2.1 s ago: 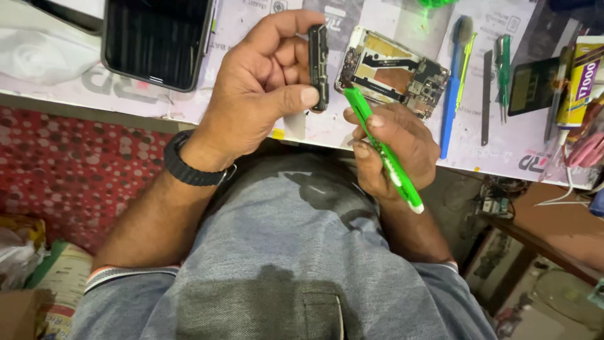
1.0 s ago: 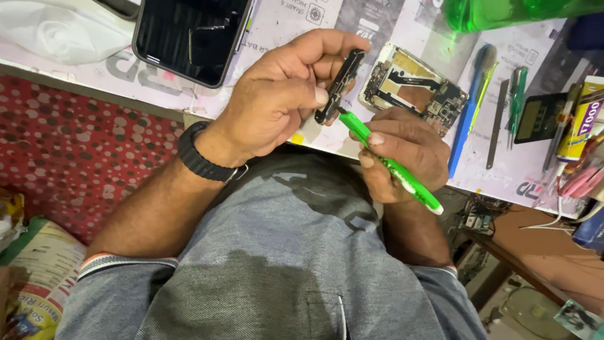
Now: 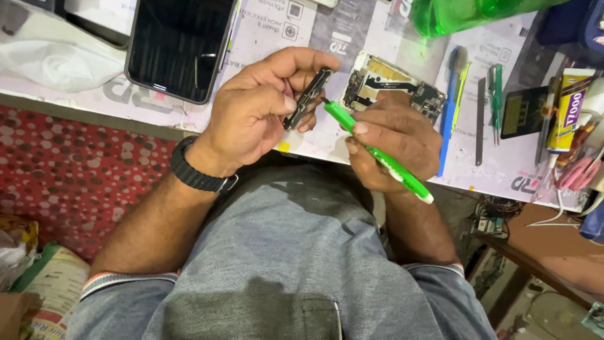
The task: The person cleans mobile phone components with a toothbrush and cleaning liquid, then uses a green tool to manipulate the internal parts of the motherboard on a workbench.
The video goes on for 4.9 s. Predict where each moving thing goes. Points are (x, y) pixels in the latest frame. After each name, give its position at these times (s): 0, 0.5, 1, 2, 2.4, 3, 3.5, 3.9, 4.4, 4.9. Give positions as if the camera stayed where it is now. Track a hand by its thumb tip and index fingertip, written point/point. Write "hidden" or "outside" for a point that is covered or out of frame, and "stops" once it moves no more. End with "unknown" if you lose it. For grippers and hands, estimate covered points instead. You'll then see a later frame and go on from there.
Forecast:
black phone speaker module: (308, 98) (298, 97) (298, 98) (298, 96) (298, 96) (297, 94) (296, 93) (295, 93) stops
green utility knife: (377, 151) (374, 146) (359, 148) (356, 151) (354, 150) (354, 147) (353, 145) (355, 145) (355, 143) (352, 147)
left hand: (287, 104)/(332, 67) (297, 79)/(328, 69) (300, 75)/(327, 72) (300, 76)/(322, 76) (299, 74)/(321, 74) (299, 73)/(321, 73) (297, 70)/(318, 71) (296, 71)/(319, 73) (298, 72)/(317, 74) (298, 76)/(320, 76)
right hand: (348, 133)/(360, 127) (355, 138)/(365, 122) (338, 136)/(345, 119) (335, 132)/(340, 121) (335, 132)/(339, 123) (334, 130)/(338, 118) (332, 125)/(336, 117) (334, 127)/(338, 118) (338, 125)/(340, 114) (333, 125)/(336, 117)

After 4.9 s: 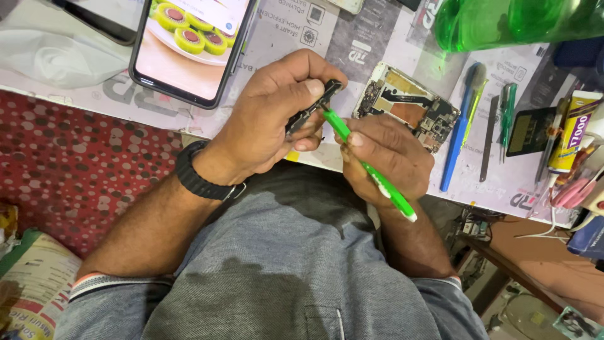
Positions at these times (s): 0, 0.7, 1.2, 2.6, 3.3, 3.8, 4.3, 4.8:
green utility knife: (368, 163) (393, 157) (386, 160) (390, 159) (394, 156) (399, 155) (405, 155) (399, 157)
right hand: (349, 138)/(355, 132) (371, 135)/(385, 126) (361, 140)/(372, 134) (368, 136)/(377, 127) (368, 138)/(383, 128) (373, 133)/(387, 123) (379, 133)/(393, 123) (372, 138)/(387, 125)

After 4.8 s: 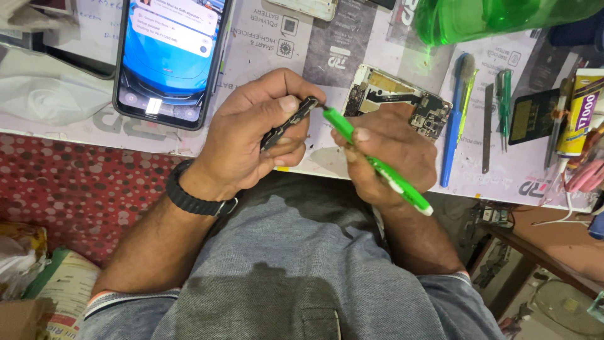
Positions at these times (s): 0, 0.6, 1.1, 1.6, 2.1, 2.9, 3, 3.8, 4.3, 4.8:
black phone speaker module: (289, 124) (298, 122) (317, 109) (322, 102) (318, 98) (324, 134) (324, 134) (320, 129) stops
green utility knife: (377, 161) (396, 151) (392, 152) (394, 155) (363, 140) (369, 159) (379, 155) (410, 156) (406, 152) (401, 151)
left hand: (290, 99)/(316, 103) (295, 114)/(319, 89) (310, 137)/(322, 71) (318, 141)/(317, 62) (319, 134)/(317, 75) (303, 168)/(333, 104) (302, 174)/(334, 101) (311, 177)/(330, 74) (310, 176)/(324, 80) (311, 176)/(325, 81)
right hand: (351, 144)/(360, 131) (371, 137)/(384, 123) (368, 136)/(388, 122) (371, 140)/(394, 125) (320, 127)/(351, 113) (330, 128)/(360, 141) (336, 130)/(369, 140) (394, 168)/(409, 131) (378, 158)/(400, 127) (375, 148)/(392, 127)

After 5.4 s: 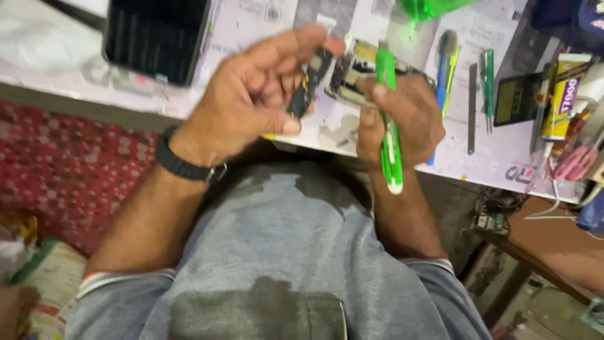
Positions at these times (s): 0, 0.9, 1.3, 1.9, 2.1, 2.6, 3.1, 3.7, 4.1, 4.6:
black phone speaker module: (310, 83) (302, 85) (312, 102) (315, 105) (307, 102) (270, 80) (277, 88) (280, 89) stops
green utility knife: (389, 118) (369, 120) (386, 129) (394, 165) (391, 159) (360, 150) (355, 138) (356, 137) (355, 137) (354, 147)
left hand: (296, 130)/(314, 32) (321, 139)/(270, 16) (304, 117)/(312, 70) (298, 99)/(314, 97) (295, 89)/(319, 79) (267, 48)/(301, 55) (270, 46)/(307, 65) (275, 50)/(309, 66) (277, 52)/(309, 66) (279, 53)/(311, 68)
right hand: (370, 103)/(383, 88) (326, 110)/(344, 101) (334, 120)/(354, 111) (373, 155)/(385, 133) (364, 143)/(375, 128) (337, 128)/(350, 116) (328, 118)/(342, 108) (327, 118)/(344, 107) (330, 115)/(343, 107) (328, 127)/(340, 120)

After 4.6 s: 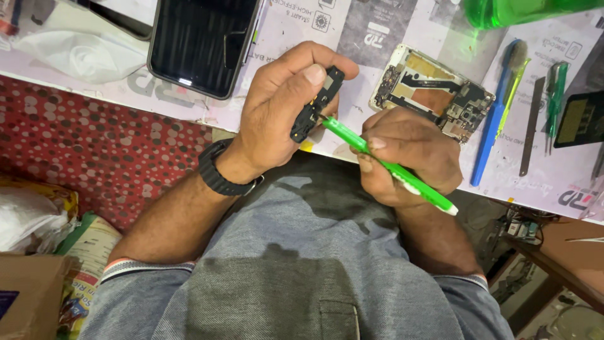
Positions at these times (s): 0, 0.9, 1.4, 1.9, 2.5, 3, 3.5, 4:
black phone speaker module: (317, 104) (334, 94) (336, 85) (327, 81) (332, 87) (328, 90) (326, 84) (368, 128)
green utility knife: (388, 164) (538, 110) (527, 90) stops
green spray bottle: (521, 11) (521, 11) (521, 11) (521, 11) outside outside (576, 232) (428, 186)
left hand: (314, 69)/(347, 80) (335, 56)/(355, 62) (343, 49)/(360, 53) (333, 45)/(363, 39) (338, 52)/(371, 49) (333, 56)/(364, 51) (332, 48)/(362, 45) (385, 90)/(420, 94)
right hand: (361, 144)/(376, 140) (554, 114)/(550, 96) (570, 101)/outside outside outside outside outside (390, 203)/(475, 163)

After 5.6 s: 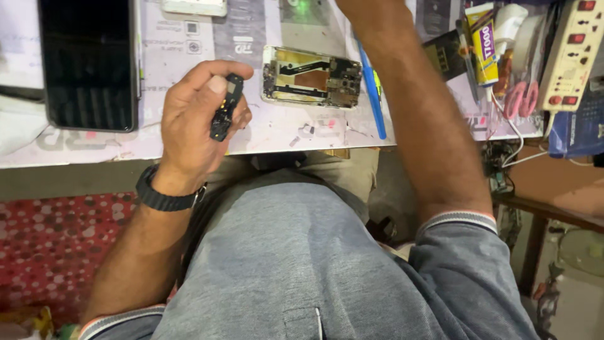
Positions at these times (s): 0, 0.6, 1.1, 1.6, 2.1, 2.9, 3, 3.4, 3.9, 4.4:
blue toothbrush: (372, 90) (370, 69) (402, 61) (278, 132) (273, 130) (281, 123) (273, 138) (271, 140) (265, 152) (278, 142)
left hand: (215, 78)/(245, 77) (217, 73)/(246, 77) (216, 80)/(253, 82) (212, 78)/(250, 86) stops

